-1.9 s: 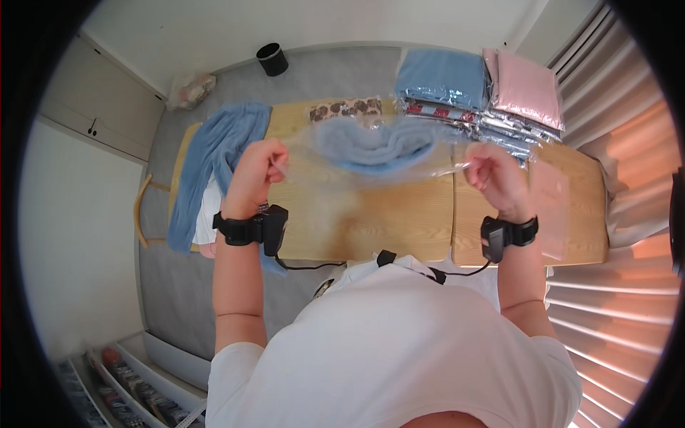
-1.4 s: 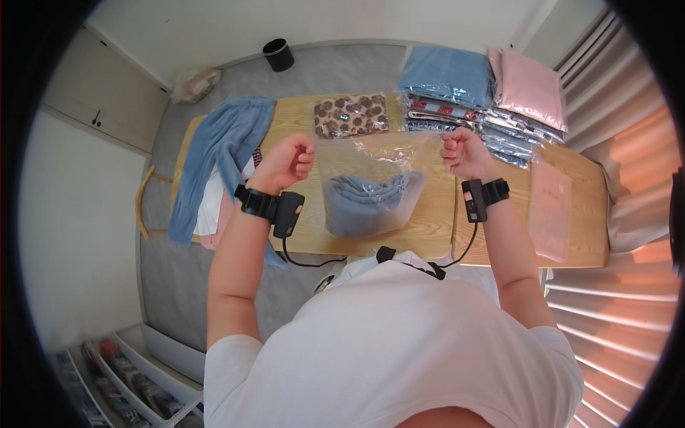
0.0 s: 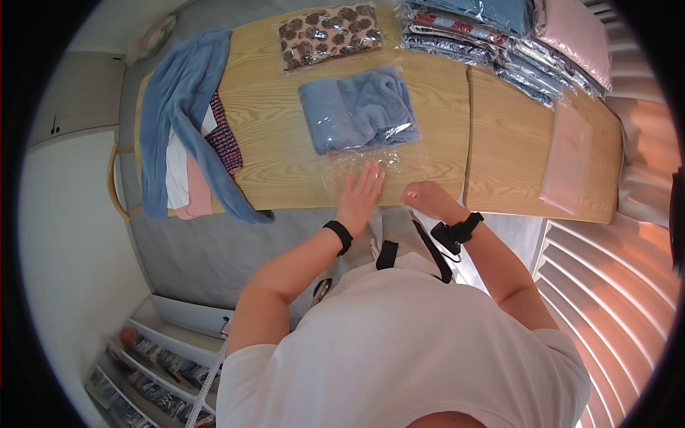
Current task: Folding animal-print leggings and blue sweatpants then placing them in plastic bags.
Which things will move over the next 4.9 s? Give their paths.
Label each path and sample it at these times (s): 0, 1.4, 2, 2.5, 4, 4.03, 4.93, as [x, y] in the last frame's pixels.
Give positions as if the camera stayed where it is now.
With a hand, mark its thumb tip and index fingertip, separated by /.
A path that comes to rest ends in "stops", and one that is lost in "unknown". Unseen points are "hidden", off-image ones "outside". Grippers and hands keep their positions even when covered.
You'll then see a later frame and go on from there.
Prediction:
left hand: [370, 199]/[381, 174] [422, 195]/[414, 194] [398, 217]/[394, 215] [389, 229]/[385, 226] [359, 200]/[348, 193] [351, 188]/[338, 180] [341, 207]/[332, 217]
right hand: [407, 198]/[408, 202] [368, 103]/[390, 78] [336, 148]/[331, 124] [345, 153]/[344, 134] [371, 138]/[364, 137] [371, 138]/[364, 137] [390, 123]/[393, 116]

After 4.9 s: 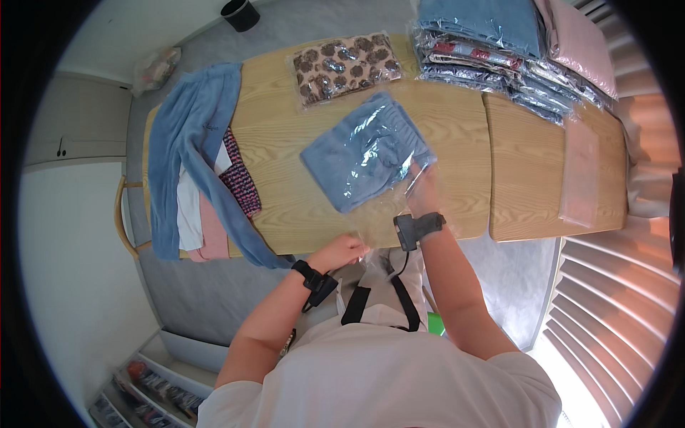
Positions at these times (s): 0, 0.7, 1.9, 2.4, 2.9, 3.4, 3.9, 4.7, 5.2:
folded blue sweatpants: [368, 152] [360, 159] [356, 170] [357, 171] [358, 172] [357, 172] [357, 182] stops
clear plastic bag: [380, 177] [365, 187] [360, 191] [361, 191] [363, 192] [361, 198] [360, 188] stops
left hand: [368, 249]/[359, 260] [312, 226]/[316, 238] [356, 207]/[355, 171] unknown
right hand: [414, 159]/[416, 150] [434, 236]/[432, 246] [373, 189]/[365, 165] [373, 190]/[367, 165] [436, 205]/[420, 187] [423, 218]/[412, 210] [429, 199]/[421, 198] [430, 177]/[425, 192] [427, 185]/[427, 194]

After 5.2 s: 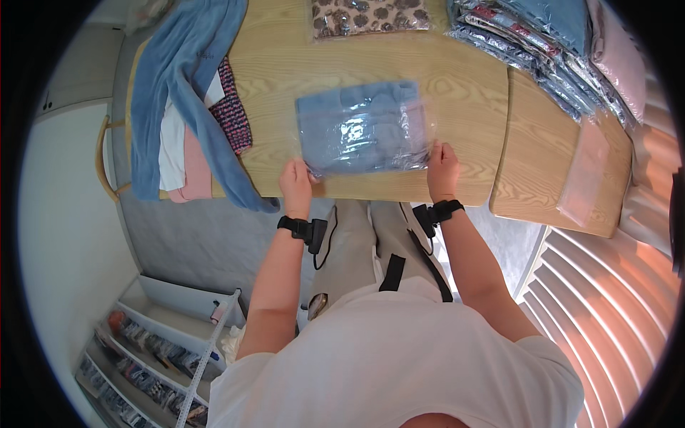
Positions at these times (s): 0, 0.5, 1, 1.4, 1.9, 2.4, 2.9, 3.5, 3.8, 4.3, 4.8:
folded blue sweatpants: [362, 128] [359, 130] [349, 122] [348, 120] [350, 123] [349, 122] [351, 120] [351, 121] [351, 122] [349, 115] [351, 114]
clear plastic bag: [364, 128] [364, 131] [351, 122] [350, 120] [352, 123] [351, 121] [352, 120] [353, 122] [352, 122] [351, 115] [352, 114]
left hand: [300, 159]/[307, 170] [300, 162]/[307, 171] [340, 145]/[342, 112] [342, 149]/[344, 114] [346, 153]/[346, 118] [343, 142]/[344, 110] [348, 140]/[342, 108] unknown
right hand: [435, 143]/[432, 153] [374, 155]/[370, 134] [373, 138]/[361, 118] [376, 143]/[361, 121] unknown

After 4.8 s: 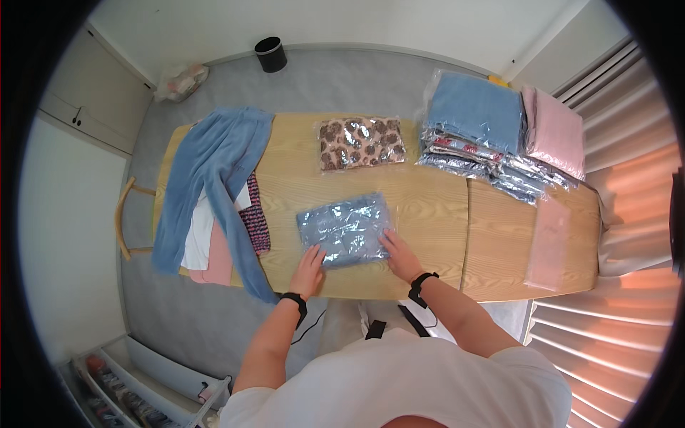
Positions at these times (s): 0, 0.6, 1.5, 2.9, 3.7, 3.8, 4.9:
folded blue sweatpants: [346, 230] [358, 254] [358, 246] [360, 250] [359, 246] [361, 245] [359, 141]
clear plastic bag: [347, 230] [358, 253] [358, 246] [360, 250] [359, 246] [361, 245] [359, 141]
left hand: [317, 272]/[323, 252] [307, 259]/[312, 240] [323, 254]/[312, 257] [359, 261]/[359, 234] [322, 255]/[315, 250] [320, 255]/[314, 250] [288, 166]/[271, 156]
right hand: [391, 257]/[380, 238] [399, 262]/[404, 229] [401, 236]/[413, 228] [368, 258]/[361, 241] [393, 247]/[398, 243] [393, 247]/[399, 244] [396, 147]/[407, 143]

